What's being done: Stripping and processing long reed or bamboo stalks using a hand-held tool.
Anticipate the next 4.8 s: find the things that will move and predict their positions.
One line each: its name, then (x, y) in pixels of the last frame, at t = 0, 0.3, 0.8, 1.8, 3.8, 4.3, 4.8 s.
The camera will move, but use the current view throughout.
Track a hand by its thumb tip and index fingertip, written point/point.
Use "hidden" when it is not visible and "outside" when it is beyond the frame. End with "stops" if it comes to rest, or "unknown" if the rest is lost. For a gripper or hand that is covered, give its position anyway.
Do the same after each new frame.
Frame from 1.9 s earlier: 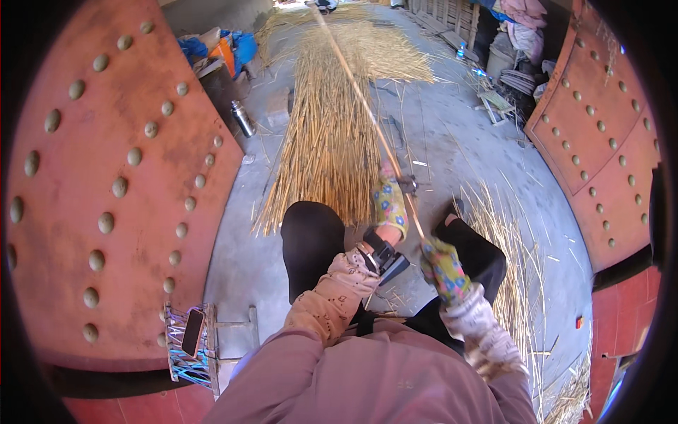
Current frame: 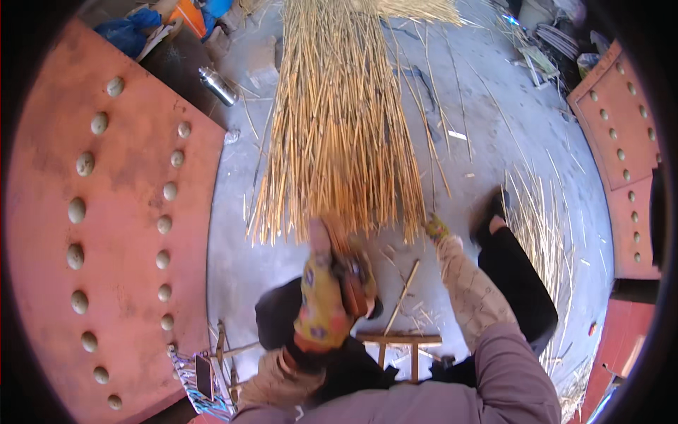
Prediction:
wooden reed stripping tool: (350, 270) (366, 265) (420, 287) (451, 383) (436, 237) (391, 219) (398, 185)
long reed stalk: (429, 148) (414, 109) (508, 335) (555, 367) hidden outside hidden
left hand: (323, 228)/(362, 246) (330, 225)/(376, 254) (410, 243)/(424, 264) (463, 364)/(460, 372) (435, 222)/(448, 231) (367, 198)/(395, 200) (380, 216)/(382, 201)
right hand: (428, 221)/(437, 210) (421, 206)/(420, 205) (467, 227)/(459, 218) (536, 250)/(528, 267) (501, 389)/(497, 384) (487, 403)/(481, 399) (498, 392)/(488, 394)

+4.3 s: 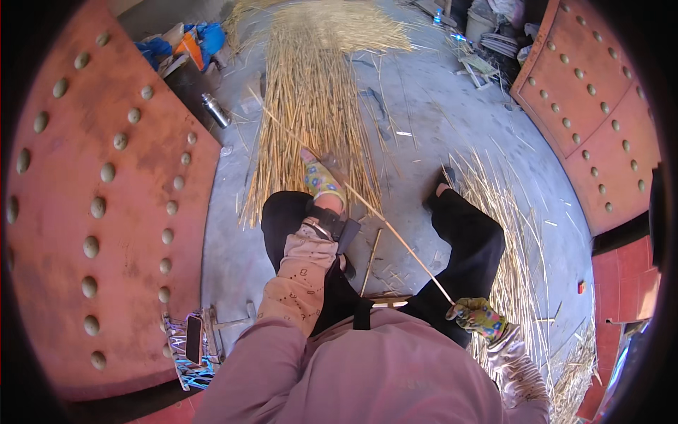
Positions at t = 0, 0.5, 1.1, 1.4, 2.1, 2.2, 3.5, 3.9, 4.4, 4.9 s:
wooden reed stripping tool: (334, 166) (337, 149) (324, 151) (332, 161) (334, 163) (330, 165) (301, 170) (315, 163) (355, 184) (407, 254)
long reed stalk: (350, 189) (380, 201) hidden hidden hidden hidden hidden hidden hidden hidden
thin reed strip: (407, 101) (407, 101) (407, 101) (407, 101) (428, 122) (436, 142) hidden hidden hidden hidden
long reed stalk: (380, 95) (380, 95) (380, 95) (380, 95) (380, 95) (380, 95) (380, 95) (380, 96) (353, 75) (404, 104)
left hand: (316, 152)/(335, 156) (329, 172)/(328, 159) (309, 131)/(325, 140) (307, 142)/(328, 153) (312, 145)/(338, 159) (312, 145)/(338, 161) (292, 160)/(306, 179) (302, 155)/(322, 170) (344, 159)/(358, 173) (408, 220)/(419, 245)
right hand: (456, 311)/(449, 309) (466, 305)/(458, 311) (527, 223)/(526, 218) (411, 193)/(409, 189) (457, 185)/(455, 185) (477, 194)/(475, 194) (415, 147)/(420, 140) (408, 153)/(405, 152) (385, 194)/(381, 191) (436, 192)/(422, 191)

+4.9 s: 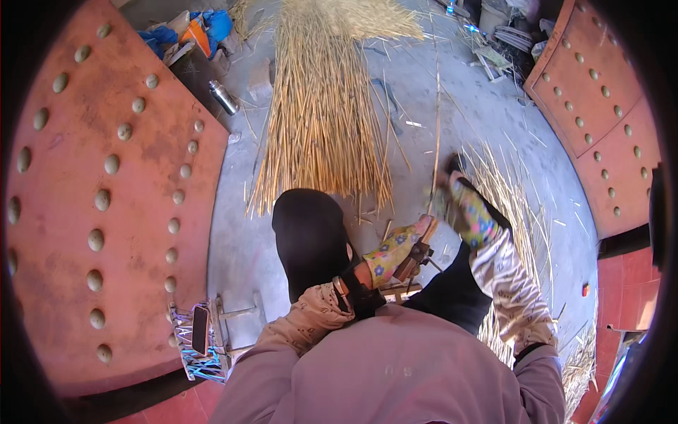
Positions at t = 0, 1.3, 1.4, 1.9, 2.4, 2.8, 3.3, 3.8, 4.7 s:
wooden reed stripping tool: (417, 253) (419, 181) (427, 178) (397, 150) (366, 146) (398, 164) (356, 144) (353, 168) (408, 235)
long reed stalk: (438, 117) (414, 91) (430, 97) (392, 269) (358, 242) (450, 228) hidden hidden hidden
left hand: (420, 219)/(430, 244) (403, 153)/(424, 179) (404, 149)/(425, 168) (366, 136)/(391, 145) (342, 130)/(367, 133) (374, 144)/(392, 150) (339, 124)/(358, 135) (335, 152)/(353, 169) (407, 200)/(419, 217)
right hand: (449, 189)/(434, 188) (445, 197)/(435, 197) (436, 209)/(428, 216) (476, 292)/(472, 294) (477, 294)/(469, 292) (475, 265)/(458, 270) (518, 239)/(518, 225) (383, 223)/(381, 221) (426, 214)/(419, 220)

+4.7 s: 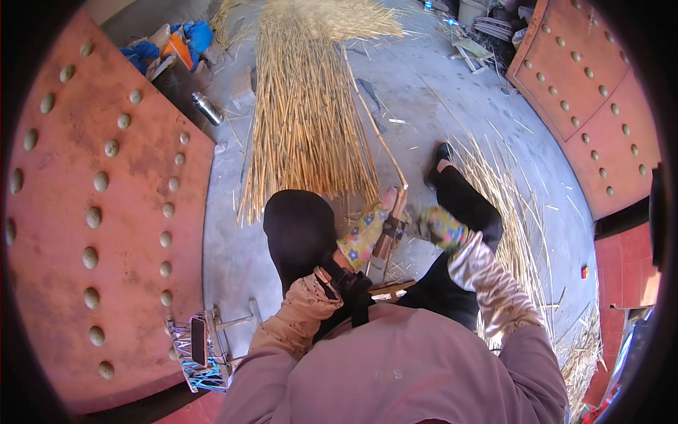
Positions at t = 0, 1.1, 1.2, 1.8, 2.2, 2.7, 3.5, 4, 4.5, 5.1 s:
wooden reed stripping tool: (391, 230) (390, 242) (391, 243) (382, 213) (385, 195) (401, 192) (383, 180) (366, 176) (304, 151) (309, 146)
long reed stalk: (373, 122) (407, 129) (409, 127) (369, 129) (335, 114) (360, 132) (338, 145) (360, 178) (402, 214) hidden
left hand: (386, 195)/(401, 211) (383, 211)/(396, 236) (386, 212)/(398, 238) (366, 179)/(385, 204) (364, 175)/(384, 188) (375, 170)/(393, 182) (361, 170)/(380, 172) (343, 167)/(362, 172) (271, 143)/(295, 144) (272, 138)/(292, 140)
right hand: (409, 208)/(403, 215) (415, 146)/(410, 153) (416, 140)/(406, 147) (412, 146)/(397, 147) (400, 227)/(395, 233) (421, 247)/(417, 254) (416, 228)/(413, 218) (464, 274)/(459, 259) (496, 276)/(488, 280) (444, 184)/(432, 179)

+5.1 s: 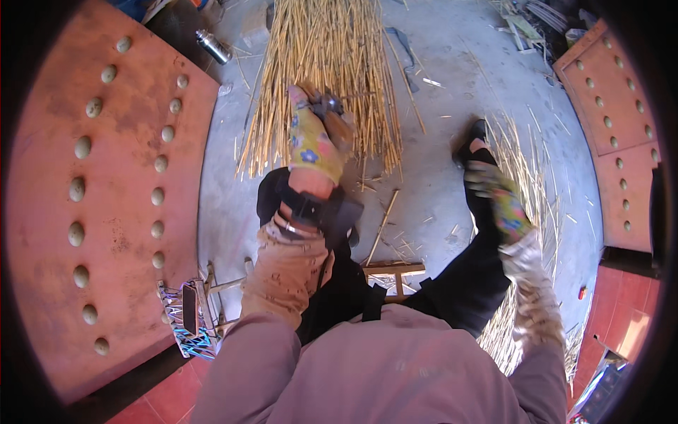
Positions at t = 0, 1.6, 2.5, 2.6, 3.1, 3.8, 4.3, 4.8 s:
wooden reed stripping tool: (329, 109) (409, 273) (418, 153) (422, 149) (411, 140) (412, 146) (373, 134) (381, 112)
long reed stalk: hidden (510, 116) (348, 21) (350, 19) (357, 85) (391, 129) (388, 165) (433, 221)
left hand: (279, 94)/(307, 98) (413, 234)/(418, 258) (388, 122)/(417, 141) (393, 122)/(422, 141) (373, 118)/(403, 126) (367, 135)/(387, 139) (349, 124)/(366, 138) (343, 90)/(377, 93)
right hand: (483, 181)/(469, 171) (517, 71)/(503, 68) (439, 212)/(424, 221) (439, 211)/(426, 221) (476, 297)/(468, 290) (470, 280)/(452, 278) (457, 321)/(456, 322) (470, 314)/(464, 319)

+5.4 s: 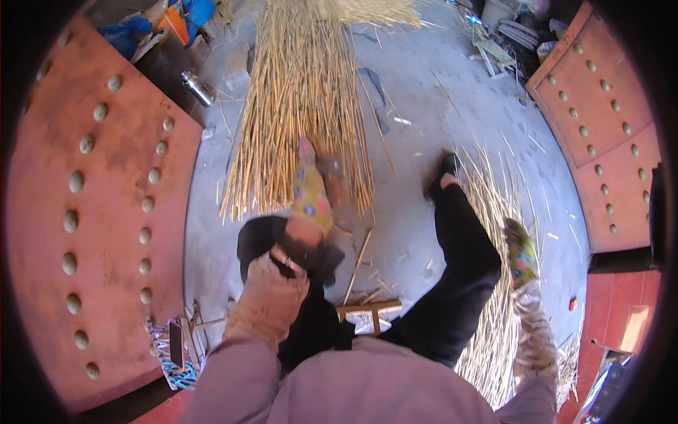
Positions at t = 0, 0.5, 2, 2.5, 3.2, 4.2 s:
wooden reed stripping tool: (329, 172) (318, 194) (386, 315) (387, 301) (390, 200) (333, 165)
long reed stalk: (378, 127) (379, 118) (473, 161) (424, 160) (354, 80) (313, 151)
left hand: (301, 142)/(330, 159) (292, 173)/(324, 193) (383, 282)/(403, 293) (384, 261)/(391, 290) (373, 164)/(400, 189) (327, 152)/(352, 161)
right hand: (513, 232)/(510, 220) (395, 178)/(399, 167) (478, 135)/(465, 135) (422, 171)/(413, 188) (435, 224)/(424, 219) (450, 337)/(445, 346)

